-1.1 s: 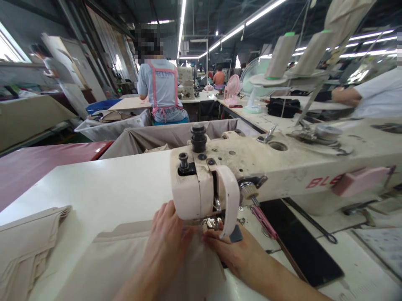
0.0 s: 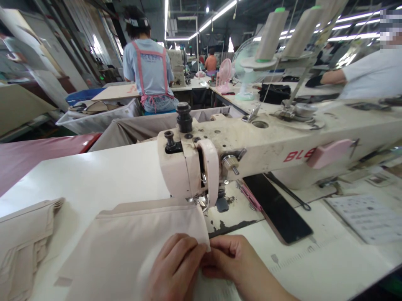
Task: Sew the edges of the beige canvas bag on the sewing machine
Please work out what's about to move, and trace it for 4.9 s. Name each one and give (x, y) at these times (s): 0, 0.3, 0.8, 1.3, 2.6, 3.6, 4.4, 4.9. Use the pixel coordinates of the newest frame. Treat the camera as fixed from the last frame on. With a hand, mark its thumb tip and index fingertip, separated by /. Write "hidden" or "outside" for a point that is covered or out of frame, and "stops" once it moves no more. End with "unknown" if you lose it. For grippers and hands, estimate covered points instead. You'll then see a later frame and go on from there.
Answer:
beige canvas bag: (138, 251) (140, 250) (138, 252) (136, 255) (135, 246) (168, 247) (169, 246) (170, 250)
left hand: (200, 258)/(209, 251) (204, 263)/(209, 251) (204, 260)/(210, 254) (189, 233)/(196, 226) (176, 204)/(175, 195) (199, 215)/(201, 220) (202, 215)/(203, 221) (194, 212)/(192, 219)
right hand: (199, 253)/(194, 258) (200, 257)/(195, 258) (209, 261)/(201, 267) (206, 255)/(200, 258) (213, 233)/(196, 218) (201, 224)/(203, 230) (198, 223)/(201, 230) (188, 250)/(189, 250)

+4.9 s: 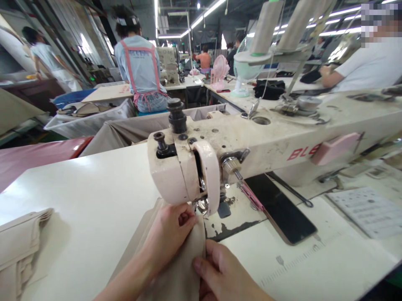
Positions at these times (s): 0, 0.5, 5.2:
beige canvas bag: (170, 259) (176, 262) outside
left hand: (193, 216)/(192, 224) (190, 212)/(191, 220) outside
right hand: (189, 258)/(190, 257) (194, 245)/(196, 250) unknown

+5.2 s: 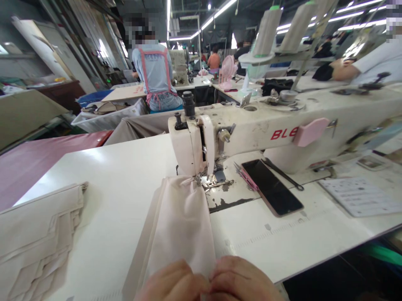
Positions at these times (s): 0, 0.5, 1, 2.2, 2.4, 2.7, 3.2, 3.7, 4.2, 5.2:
beige canvas bag: (177, 234) (174, 206) (171, 194) (157, 215) (156, 212) (158, 209) (162, 209) (155, 211) (151, 208) (149, 206)
left hand: (204, 280)/(208, 266) (201, 231)/(203, 227) (194, 222)/(199, 221) (183, 218)/(188, 195) (182, 224)/(200, 209) (192, 219)/(200, 203) (202, 192)/(202, 196) (195, 187)/(195, 194) (195, 185)/(197, 190) (195, 202)/(201, 211)

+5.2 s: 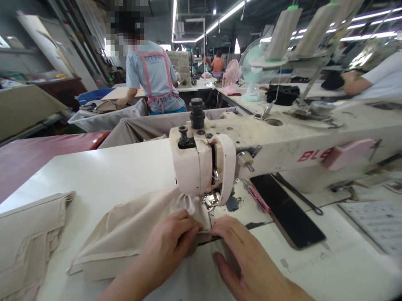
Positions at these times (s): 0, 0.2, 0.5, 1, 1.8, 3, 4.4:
beige canvas bag: (141, 234) (138, 237) (136, 239) (138, 219) (138, 223) (133, 222) (134, 219)
left hand: (198, 228)/(203, 239) (199, 240)/(208, 230) (206, 242)/(210, 229) (199, 215)/(205, 211) (202, 212)/(204, 219) (198, 207)/(200, 216) (198, 207)/(203, 214)
right hand: (224, 256)/(209, 241) (226, 270)/(205, 245) (227, 266)/(201, 247) (223, 241)/(199, 214) (225, 241)/(205, 221) (227, 231)/(208, 223) (226, 227)/(207, 221)

